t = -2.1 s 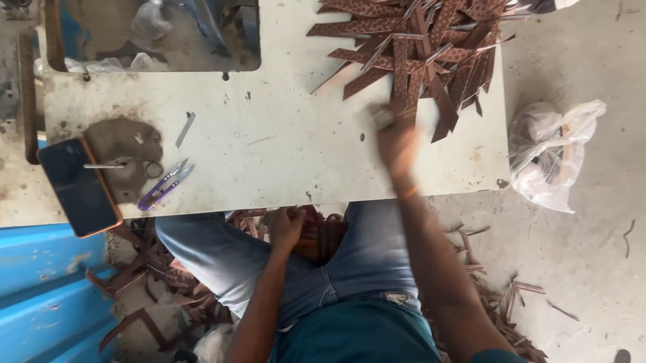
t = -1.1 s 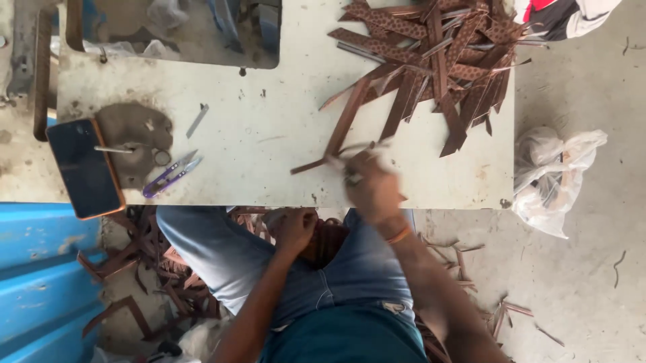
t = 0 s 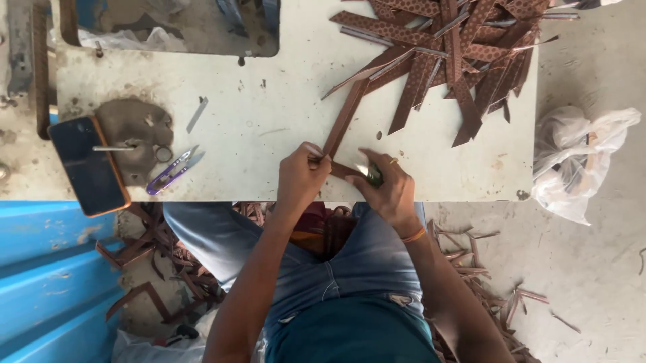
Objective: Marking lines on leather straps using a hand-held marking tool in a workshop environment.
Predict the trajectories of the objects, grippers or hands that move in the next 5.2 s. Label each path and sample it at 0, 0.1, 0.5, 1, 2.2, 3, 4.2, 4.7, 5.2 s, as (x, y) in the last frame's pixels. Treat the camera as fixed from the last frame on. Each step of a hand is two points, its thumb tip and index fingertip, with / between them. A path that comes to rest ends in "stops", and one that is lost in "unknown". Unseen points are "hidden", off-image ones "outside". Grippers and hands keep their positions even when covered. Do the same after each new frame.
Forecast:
dark green thread snips: (369, 173) (369, 173) (355, 167) (344, 165) (353, 165) (356, 174) (355, 169) (349, 164) (348, 164)
thin leather offcut strip: (314, 151) (312, 154) (308, 160) (311, 165) (308, 162) (306, 162) (312, 162) (321, 163) (312, 157)
right hand: (355, 173)/(365, 154) (350, 175)/(361, 153) (351, 170)/(352, 159) (348, 170)/(346, 161) (349, 171)/(350, 159) (343, 179)/(354, 160) (351, 174)/(355, 162) (349, 168)/(352, 162) (347, 169)/(351, 161)

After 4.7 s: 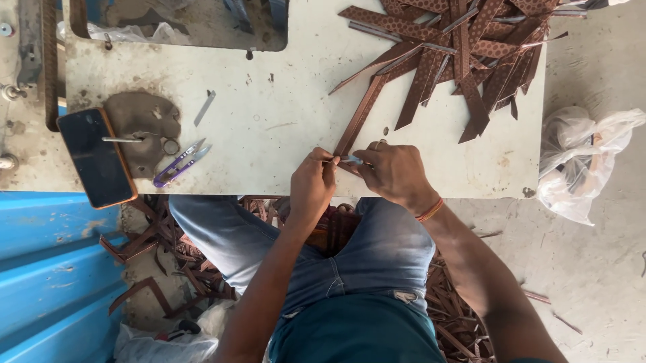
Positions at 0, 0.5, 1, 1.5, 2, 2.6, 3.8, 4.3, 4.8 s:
dark green thread snips: (353, 160) (352, 161) (357, 172) (363, 172) (337, 166) (352, 188) (377, 172) (392, 166) (387, 168)
brown V-shaped leather strap: (349, 136) (349, 138) (347, 139) (340, 141) (340, 141) (336, 153) hidden hidden hidden
thin leather offcut strip: (325, 159) (317, 154) (310, 154) (295, 156) (299, 161) (281, 172) hidden hidden hidden
left hand: (336, 158)/(329, 161) (327, 160)/(326, 158) (323, 159)/(324, 160) (315, 160)/(312, 161) (317, 160)/(312, 161) (301, 168)/(302, 167) (361, 269)/(359, 269) unknown
right hand: (353, 164)/(356, 159) (351, 165)/(355, 157) (344, 179)/(357, 164) (344, 180)/(356, 158) (331, 170)/(334, 162) (341, 195)/(348, 179) (362, 179)/(358, 168) (381, 160)/(384, 156) (384, 164)/(380, 157)

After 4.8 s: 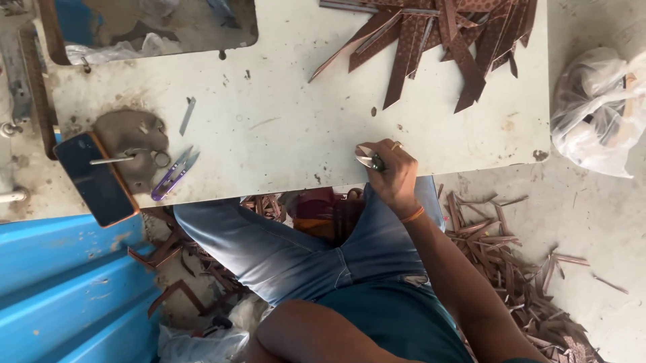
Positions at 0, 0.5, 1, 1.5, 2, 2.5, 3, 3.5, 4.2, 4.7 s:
dark green thread snips: (370, 159) (426, 87) (368, 147) (357, 154) (365, 154) (358, 166) (336, 161) (333, 163) (329, 156) (329, 159)
brown V-shaped leather strap: hidden (408, 74) (325, 94) (326, 130) (326, 126) (326, 135) stops
thin leather offcut strip: hidden hidden hidden (328, 152) (318, 159) (308, 163) (312, 175) (309, 172) (304, 171) (305, 170)
right hand: (368, 155)/(362, 148) (410, 82)/(418, 82) (371, 139)/(369, 131) (358, 154)/(352, 132) (350, 160)/(353, 145) (341, 173)/(347, 147) (338, 164)/(336, 155) (339, 163)/(338, 159) (334, 157)/(333, 157) (333, 162)/(335, 156)

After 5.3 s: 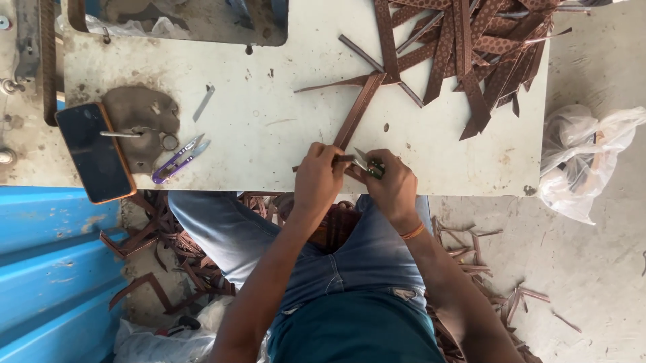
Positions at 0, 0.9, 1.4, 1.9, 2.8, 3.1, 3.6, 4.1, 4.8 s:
dark green thread snips: (370, 165) (348, 161) (349, 162) (346, 163) (346, 165) (346, 162) (362, 167) (365, 173) (353, 166)
thin leather offcut strip: (338, 159) (327, 178) (328, 176) (325, 176) (320, 177) (324, 182) (317, 176) (309, 172) (312, 175)
left hand: (346, 161)/(340, 155) (330, 159)/(325, 159) (334, 157)/(328, 162) (327, 157)/(323, 161) (324, 158)/(321, 161) (325, 163)/(324, 164) (328, 158)/(323, 157) (319, 156)/(317, 159) (320, 157)/(312, 157)
right hand: (358, 167)/(370, 157) (344, 166)/(348, 158) (343, 166)/(348, 162) (352, 166)/(352, 161) (350, 170)/(351, 163) (349, 166)/(352, 161) (355, 167)/(365, 153) (349, 176)/(362, 155) (348, 167)/(354, 161)

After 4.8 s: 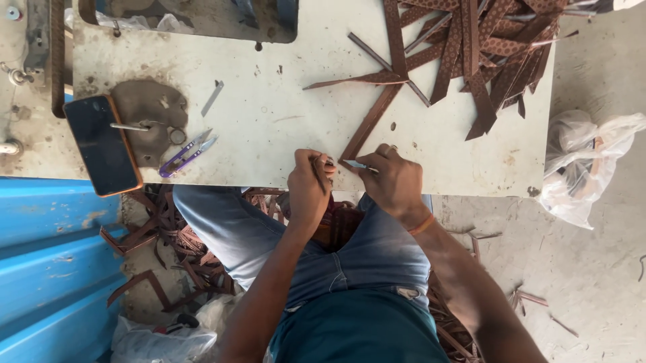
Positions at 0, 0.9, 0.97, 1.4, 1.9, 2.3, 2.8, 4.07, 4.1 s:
dark green thread snips: (359, 165) (332, 160) (369, 119) (425, 137) (377, 187) (488, 167) (381, 155) (408, 146) (408, 146)
brown V-shaped leather strap: (357, 140) (214, 273) hidden hidden hidden hidden hidden hidden hidden
brown V-shaped leather strap: (399, 72) (399, 72) (399, 72) (383, 134) (345, 154) (349, 146) (363, 141) (361, 145) (360, 146)
left hand: (326, 156)/(318, 156) (324, 210)/(317, 203) (325, 210)/(319, 205) (346, 204)/(347, 197) (333, 164)/(329, 126) (338, 169)/(339, 131) (341, 172)/(352, 155) (364, 165)/(355, 154) (364, 164)/(355, 155)
right hand: (354, 166)/(360, 160) (327, 174)/(322, 149) (363, 118)/(376, 99) (405, 136)/(400, 135) (364, 189)/(357, 183) (463, 159)/(466, 150) (361, 157)/(370, 152) (400, 150)/(409, 142) (400, 149)/(409, 143)

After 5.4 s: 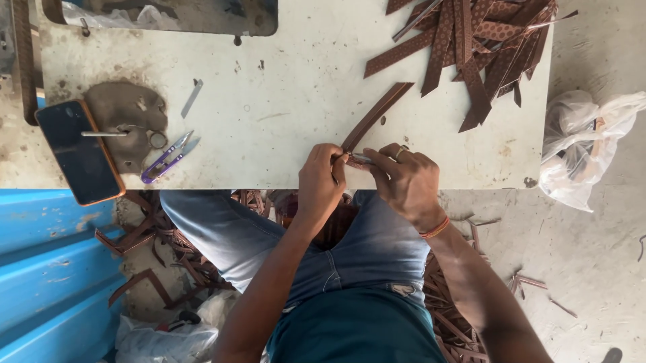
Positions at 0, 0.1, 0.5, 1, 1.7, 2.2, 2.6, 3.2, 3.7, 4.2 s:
dark green thread snips: (361, 158) (360, 158) (361, 159) (358, 157) (358, 154) (360, 154) (364, 155) (357, 156) (358, 156) (378, 156)
right hand: (367, 161)/(367, 154) (369, 161)/(366, 155) (370, 161)/(366, 157) (370, 157)/(363, 155) (364, 156)/(363, 152) (368, 152)/(361, 150) (367, 155)/(367, 153) (361, 160)/(362, 158) (354, 161)/(357, 152) (371, 157)/(373, 151)

